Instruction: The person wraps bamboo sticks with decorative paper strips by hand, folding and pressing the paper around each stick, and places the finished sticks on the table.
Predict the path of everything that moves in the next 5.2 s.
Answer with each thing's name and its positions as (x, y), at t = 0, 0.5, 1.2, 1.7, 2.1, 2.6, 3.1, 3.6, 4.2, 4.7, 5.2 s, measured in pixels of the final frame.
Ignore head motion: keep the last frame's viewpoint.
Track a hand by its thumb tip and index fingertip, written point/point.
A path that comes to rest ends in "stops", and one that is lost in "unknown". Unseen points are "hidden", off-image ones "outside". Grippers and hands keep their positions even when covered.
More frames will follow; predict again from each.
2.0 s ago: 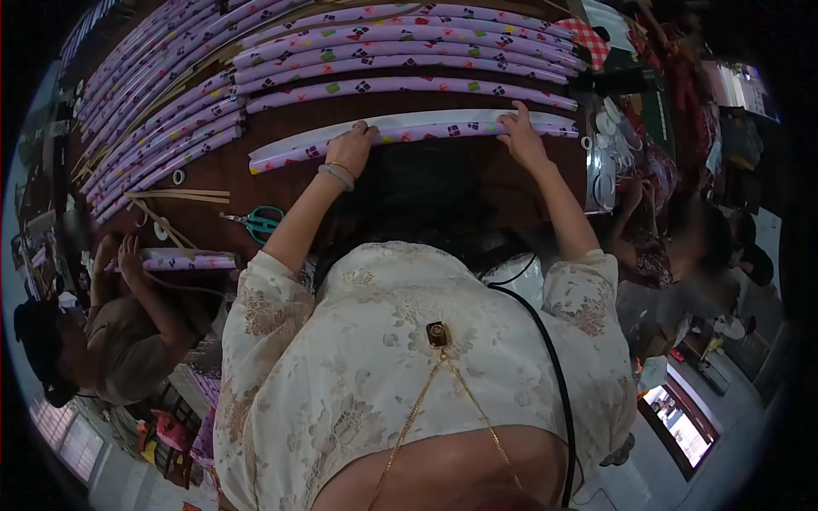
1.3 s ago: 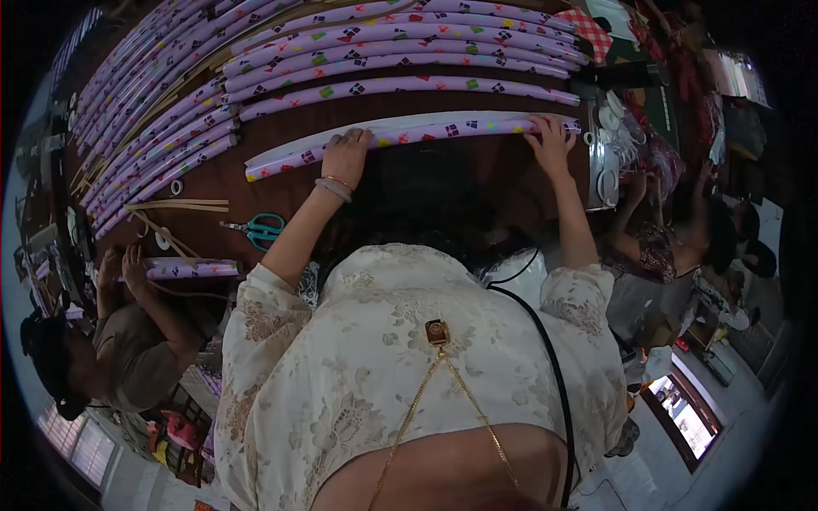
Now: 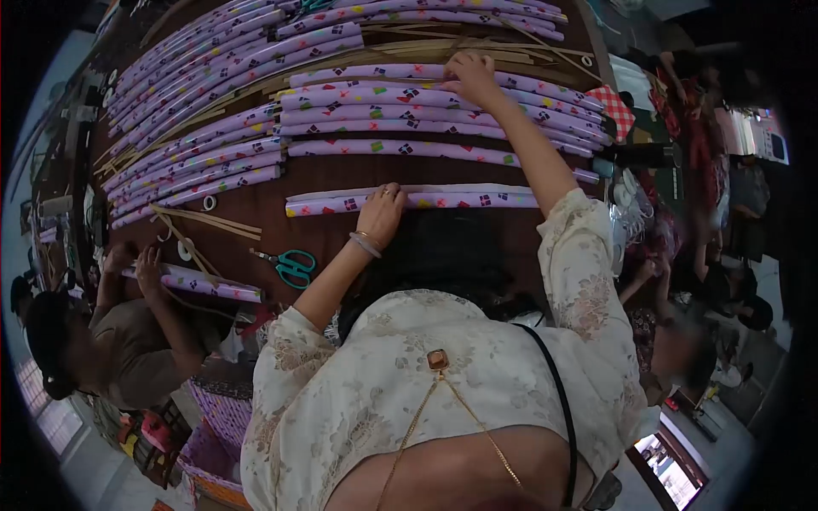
thin bamboo strip: (479, 54) (444, 45) outside outside (500, 218) (504, 363) (475, 266) (505, 283) (490, 263) (424, 191) (421, 189)
left hand: (399, 205)/(401, 194) (410, 176)/(410, 161) (385, 102)/(378, 88) (365, 122)/(360, 110) (327, 142)/(316, 116) (359, 339)/(369, 330) (304, 249)/(309, 243) (321, 258)/(329, 256) (316, 253)/(322, 246) (291, 200)/(285, 199) (295, 202)/(290, 200)
right hand: (444, 86)/(445, 75) (444, 46)/(434, 41) outside outside (554, 93)/(533, 63) (526, 369)/(527, 369) (494, 265)/(496, 267) (541, 274)/(542, 285) (526, 258)/(528, 263) (464, 194)/(472, 192) (460, 188)/(469, 189)

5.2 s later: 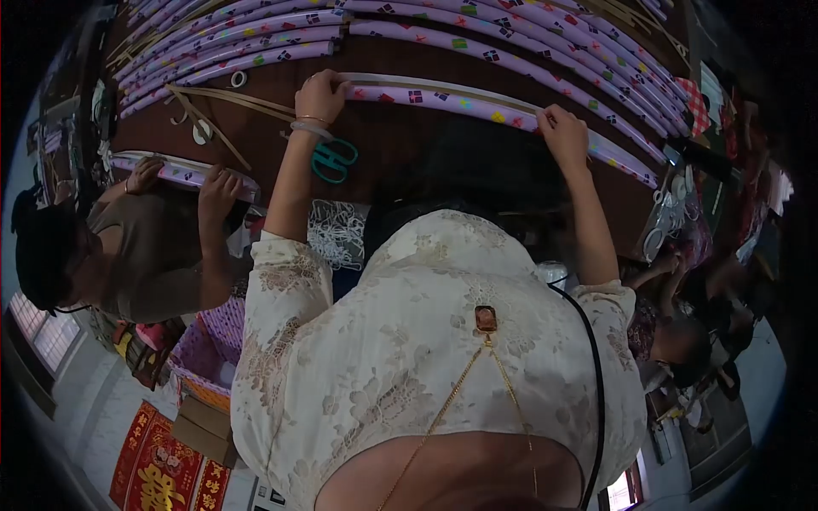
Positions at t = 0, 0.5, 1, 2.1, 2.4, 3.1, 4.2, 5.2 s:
purple patterned paper roll: (498, 109) (495, 109) (491, 108) (491, 109) (499, 114) (502, 115) (503, 114) (514, 116)
thin bamboo strip: (498, 101) (494, 98) (490, 99) (490, 98) (501, 103) (504, 105) (502, 103) (517, 109)
left hand: (347, 84)/(339, 82) (340, 80)/(340, 77) (332, 81)/(333, 79) (339, 78)/(321, 71) (340, 79)/(323, 71) (339, 79)/(323, 72) (340, 80)/(324, 75) (488, 91)/(484, 82)

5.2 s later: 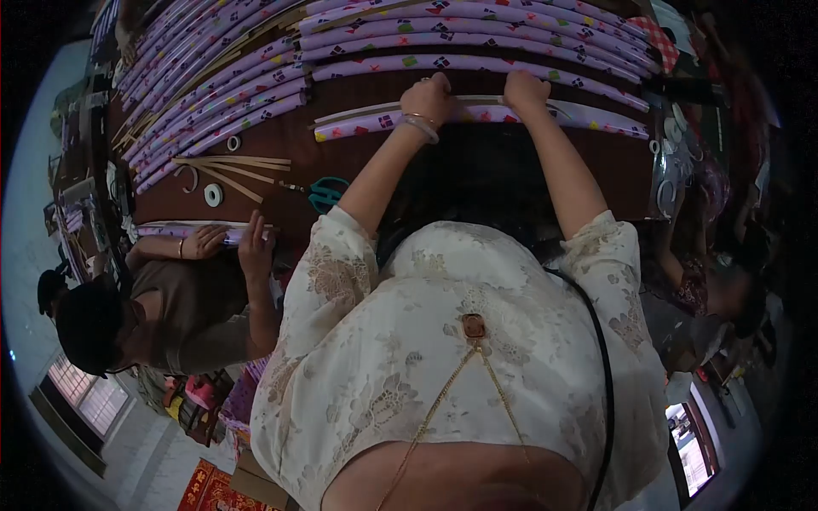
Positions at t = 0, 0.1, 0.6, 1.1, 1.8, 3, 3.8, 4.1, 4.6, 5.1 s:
purple patterned paper roll: (486, 111) (484, 111) (480, 112) (445, 98) (445, 123) (489, 131) (482, 130) (481, 129) (480, 128) (465, 126)
thin bamboo strip: (483, 102) (481, 102) (477, 103) (443, 91) (440, 112) (490, 121) (483, 121) (481, 120) (481, 120) (466, 117)
left hand: (449, 95)/(442, 88) (448, 98)/(442, 89) (386, 101)/(373, 93) (465, 101)/(456, 85) (422, 107)/(417, 101) (407, 117)/(401, 107) (408, 116)/(401, 107) (406, 112)/(402, 107) (408, 115)/(403, 106) (401, 107)/(402, 105)
right hand: (513, 89)/(512, 88) (509, 95)/(513, 87) (506, 96)/(508, 87) (479, 92)/(493, 83) (448, 116)/(451, 112) (605, 141)/(607, 143) (599, 137)/(602, 138) (598, 136)/(602, 137) (599, 136)/(608, 135) (613, 141)/(615, 138)

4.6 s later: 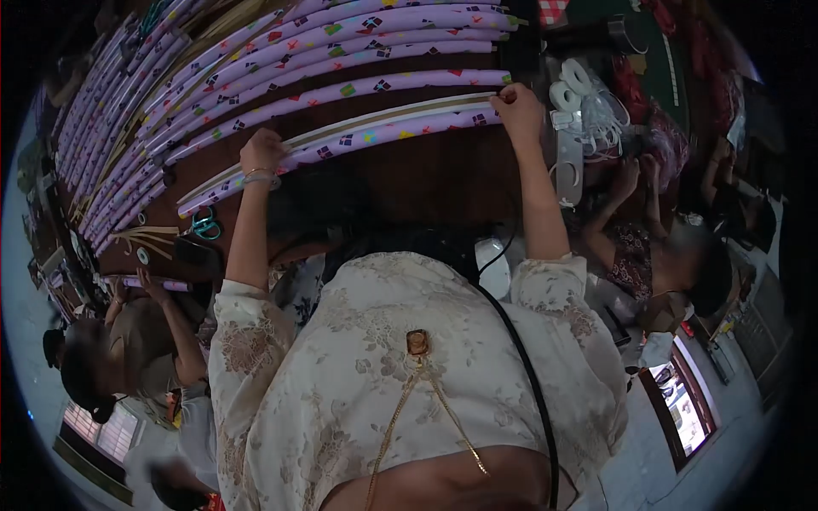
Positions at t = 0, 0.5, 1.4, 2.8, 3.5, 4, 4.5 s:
purple patterned paper roll: (348, 137) (330, 141) (313, 144) (288, 147) (301, 154) stops
thin bamboo strip: (346, 128) (328, 132) (309, 137) (285, 137) (299, 144) (298, 147) hidden
left hand: (281, 146)/(275, 139) (274, 140)/(276, 137) (280, 140)/(275, 135) (211, 183)/(206, 171) (216, 198)/(213, 182) stops
right hand: (493, 98)/(505, 94) (507, 101)/(509, 96) (437, 133)/(442, 101) (391, 133)/(385, 116) (398, 141)/(391, 121) (398, 137)/(395, 120) (397, 133)/(402, 117)

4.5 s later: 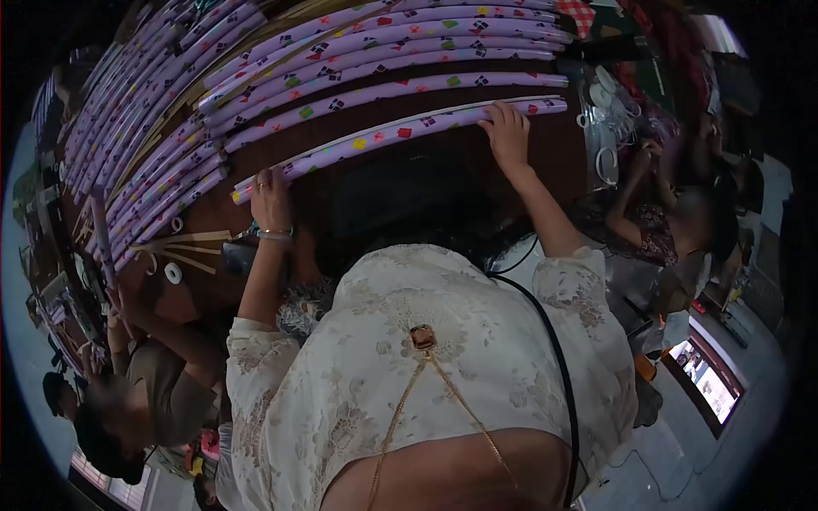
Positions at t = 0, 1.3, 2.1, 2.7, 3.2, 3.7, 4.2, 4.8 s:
purple patterned paper roll: (394, 132) (392, 120) (422, 113) (421, 112) (397, 118) (378, 122) (373, 125) (367, 126)
left hand: (284, 182)/(277, 165) (276, 158)/(275, 146) stops
right hand: (482, 122)/(488, 107) (477, 110)/(474, 96) (540, 115)/(548, 95) (522, 99)/(541, 98) (530, 111)/(537, 95) (456, 112)/(437, 103) (441, 115)/(422, 103) (411, 124)/(385, 118)

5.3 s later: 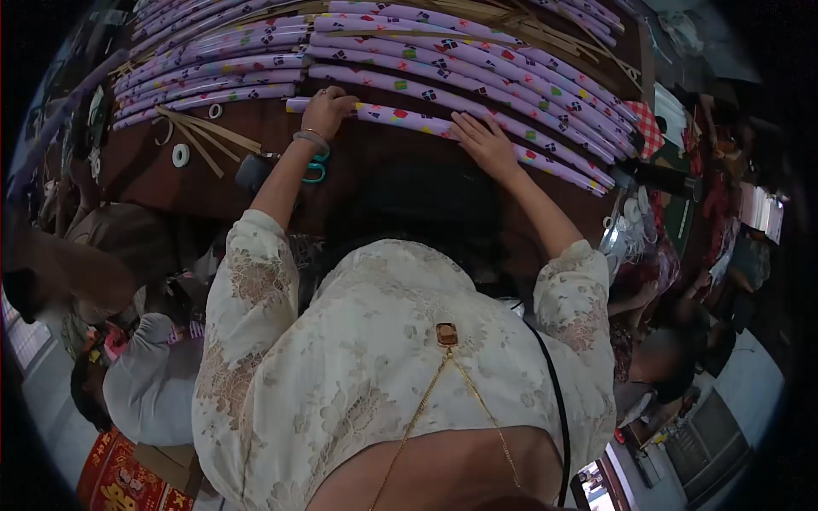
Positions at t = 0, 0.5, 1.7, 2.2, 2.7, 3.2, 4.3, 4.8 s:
purple patterned paper roll: (447, 129) (445, 129) (446, 128) (449, 129) (433, 127) (445, 130) (464, 117) (467, 118)
purple patterned paper roll: hidden hidden hidden hidden hidden (233, 11) (286, 3) outside
left hand: (348, 106)/(354, 100) (349, 105)/(356, 99) (351, 105)/(355, 100) (427, 116)/(418, 98) (360, 107)/(332, 91) (304, 108)/(294, 111) outside outside
right hand: (470, 141)/(452, 125) (447, 138)/(433, 114) (439, 145)/(416, 132) (466, 142)/(464, 113) (465, 144)/(465, 118) (483, 149)/(483, 125) (513, 153)/(516, 137) (539, 170)/(548, 153)

